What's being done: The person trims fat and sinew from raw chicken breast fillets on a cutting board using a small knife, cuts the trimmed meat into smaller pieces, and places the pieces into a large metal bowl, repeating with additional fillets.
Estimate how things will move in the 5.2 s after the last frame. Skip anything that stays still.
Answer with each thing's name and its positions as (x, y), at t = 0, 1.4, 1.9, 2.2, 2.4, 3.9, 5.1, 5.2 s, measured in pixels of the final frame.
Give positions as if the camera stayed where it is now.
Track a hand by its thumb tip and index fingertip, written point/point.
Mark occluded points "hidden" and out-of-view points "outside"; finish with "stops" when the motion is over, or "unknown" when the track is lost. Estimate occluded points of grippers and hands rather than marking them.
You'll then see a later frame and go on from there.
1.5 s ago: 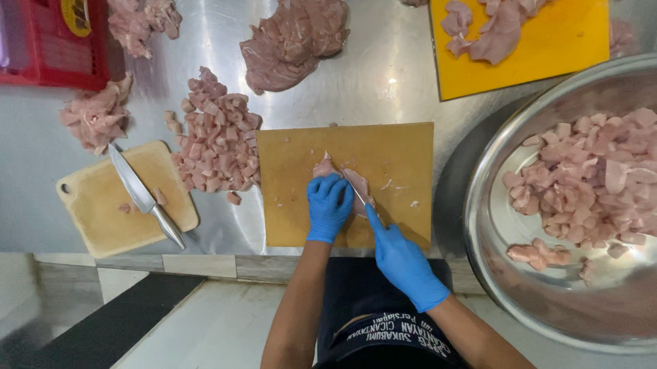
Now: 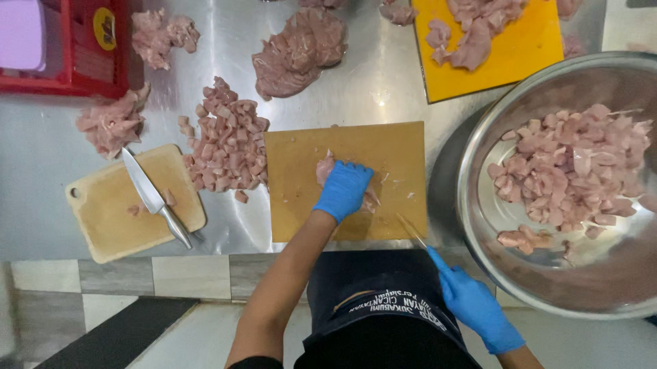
small red-handled knife: (423, 244) (403, 195) (399, 196) (378, 188) (379, 196) (343, 171) (387, 255) (398, 264)
small chicken fillet piece: (349, 187) (353, 171) (356, 177) (360, 187) (354, 189) (346, 183) (350, 196) (352, 192)
left hand: (363, 196)/(365, 180) (315, 166)/(324, 156) (249, 153)/(243, 147) (360, 163)/(356, 152) (347, 167)/(341, 161) (337, 169)/(328, 160) (334, 170)/(323, 161) (339, 169)/(328, 156)
right hand: (441, 281)/(433, 248) (411, 220)/(408, 194) (402, 228)/(407, 196) (379, 227)/(384, 194) (380, 232)/(386, 200) (359, 214)/(354, 179) (411, 300)/(399, 265) (423, 311)/(410, 276)

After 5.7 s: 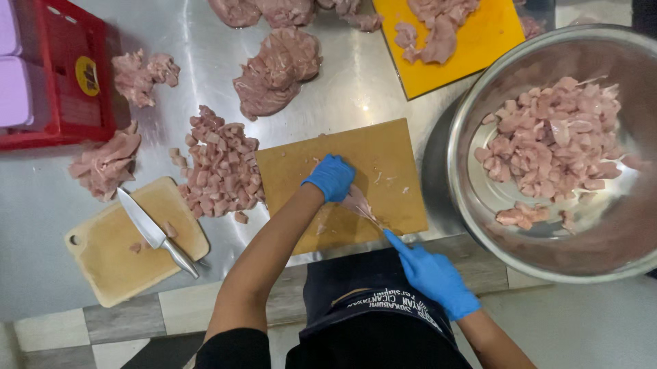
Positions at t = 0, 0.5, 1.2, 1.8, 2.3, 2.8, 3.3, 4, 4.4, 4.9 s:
small red-handled knife: (381, 228) (372, 218) (378, 213) (367, 199) (339, 190) (339, 194) (318, 171) (348, 206) (362, 223) (419, 238)
small chicken fillet piece: (352, 197) (348, 193) (331, 185) (331, 185) (331, 181) (330, 186) (330, 184) (334, 191) (336, 193) (343, 196)
left hand: (342, 190)/(342, 180) (347, 181)/(347, 174) (194, 135)/(200, 128) (302, 173)/(297, 165) (326, 177)/(318, 172) (326, 178)/(318, 175) (328, 181)/(320, 178) (328, 182)/(320, 179) (325, 183)/(316, 181) (336, 182)/(330, 165)
right hand: (403, 257)/(391, 230) (396, 252)/(382, 222) (401, 242)/(389, 215) (381, 233)/(374, 202) (356, 224)/(348, 193) (354, 223)/(344, 192) (342, 207)/(329, 173) (363, 234)/(352, 206) (383, 254)/(370, 227) (441, 275)/(429, 245)

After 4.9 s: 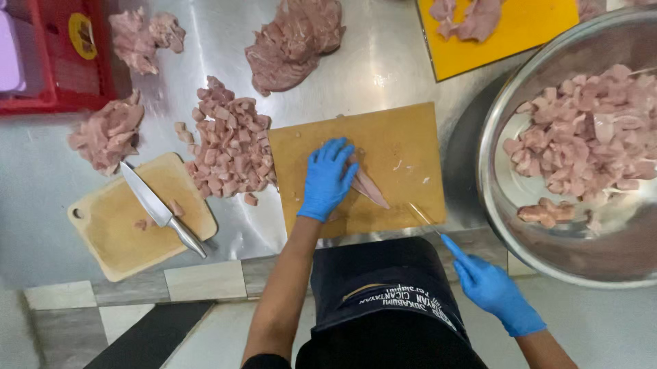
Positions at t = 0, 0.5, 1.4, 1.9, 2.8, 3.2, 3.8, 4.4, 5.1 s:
small red-handled knife: (434, 229) (387, 203) (422, 190) (426, 190) (416, 200) (435, 226) (417, 178) (420, 193) (413, 180)
small chicken fillet piece: (359, 181) (355, 170) (348, 161) (364, 177) hidden hidden hidden hidden hidden
large chicken breast fillet: (310, 25) (310, 25) (310, 25) (310, 25) (301, 15) (322, 19) (324, 104) (345, 151) (351, 160)
left hand: (351, 166)/(346, 147) (346, 180)/(339, 166) (346, 179)/(356, 149) (364, 171)/(364, 167) (308, 83)/(300, 46) (319, 20)/(318, 15) (328, 137)/(317, 115) (379, 165)/(353, 154) (365, 160)/(359, 147)
right hand: (455, 267)/(445, 236) (406, 235)/(393, 204) (431, 223)/(429, 193) (434, 218)/(433, 191) (420, 218)/(420, 189) (431, 234)/(437, 210) (428, 218)/(427, 188) (434, 225)/(428, 195) (425, 214)/(421, 182)

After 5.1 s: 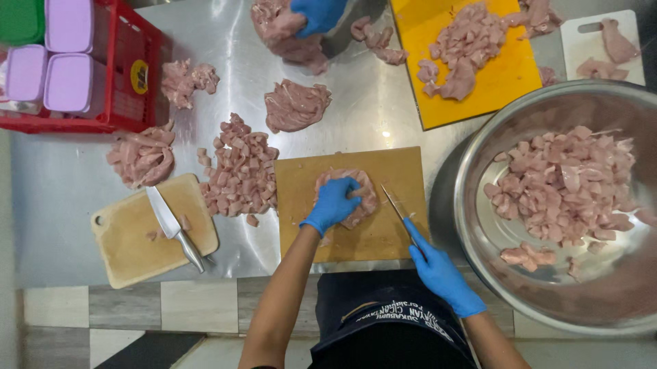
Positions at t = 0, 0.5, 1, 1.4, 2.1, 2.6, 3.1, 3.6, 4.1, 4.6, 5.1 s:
small red-handled knife: (401, 217) (406, 228) (420, 224) (369, 195) (373, 200) (374, 200) (375, 212) (390, 249) (383, 222) (347, 206) (365, 202)
large chicken breast fillet: (347, 196) (354, 195) (367, 189) (372, 188) (376, 191) (375, 189) (373, 192) (372, 193) (372, 192) (365, 187) (365, 187)
flat cut piece of chicken: hidden hidden hidden hidden hidden hidden hidden hidden (353, 217) (332, 216) (306, 197)
left hand: (361, 198)/(357, 186) (338, 201)/(351, 183) (349, 185)/(341, 169) (356, 172)/(348, 163) (367, 185)/(359, 176) (367, 188)/(358, 180) (365, 189)/(356, 180) (358, 185)/(348, 175) (352, 217)/(346, 202) (331, 213)/(324, 200) (311, 241)/(306, 236)
right hand: (411, 250)/(409, 220) (410, 260)/(412, 231) (418, 257)/(426, 225) (375, 230)/(376, 199) (378, 233)/(378, 201) (380, 227)/(380, 201) (381, 238)/(379, 209) (400, 291)/(399, 260) (391, 257)/(391, 228) (361, 231)/(351, 205) (382, 232)/(374, 207)

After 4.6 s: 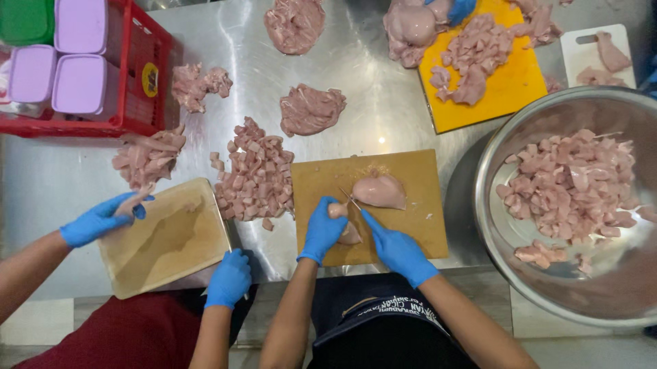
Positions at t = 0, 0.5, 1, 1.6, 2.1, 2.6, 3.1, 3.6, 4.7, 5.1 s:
small red-handled knife: (360, 209) (378, 205) (419, 212) (441, 227) (395, 223) (385, 232) (383, 242) (383, 242) (382, 216) (399, 213)
large chicken breast fillet: (379, 192) (379, 192) (387, 189) (401, 173) stops
flat cut piece of chicken: (343, 220) (321, 201) (323, 201) (322, 190) (317, 186) (355, 205) (355, 202) (359, 202) (369, 204) (369, 210)
left hand: (344, 217)/(336, 204) (327, 244)/(323, 240) (374, 207)/(385, 181) (353, 208)/(323, 186) (321, 190)/(310, 195) (352, 219)/(345, 199) (353, 212)/(345, 202) (357, 210)/(350, 203) (371, 222)/(363, 210) (371, 226)/(365, 213)
right hand: (375, 234)/(364, 209) (396, 235)/(387, 210) (424, 241)/(427, 213) (441, 255)/(449, 227) (406, 251)/(402, 225) (398, 263)/(391, 237) (393, 273)/(387, 248) (393, 275)/(388, 248) (395, 245)/(387, 223) (411, 240)/(404, 217)

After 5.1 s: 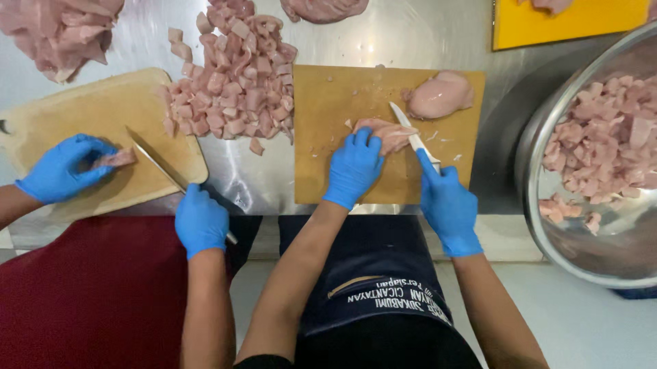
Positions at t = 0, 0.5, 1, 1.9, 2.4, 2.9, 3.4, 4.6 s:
small red-handled knife: (417, 144) (433, 174) (401, 172) (375, 171) (384, 180) (370, 184) (345, 169) (424, 196)
flat cut piece of chicken: (381, 135) (386, 127) (371, 138) (376, 131) (360, 136) (360, 136) (357, 144) (363, 141)
left hand: (378, 155)/(374, 139) (385, 136)/(376, 121) (359, 130)/(357, 119) (367, 145)/(371, 130) (333, 156)/(313, 148) (339, 160)/(330, 159) (337, 177)/(331, 178) (349, 145)/(334, 119)
right hand: (425, 177)/(423, 149) (435, 210)/(439, 180) (407, 190)/(403, 158) (381, 175)/(369, 153) (393, 195)/(385, 167) (382, 213)/(378, 178) (354, 210)/(353, 175) (425, 226)/(433, 195)

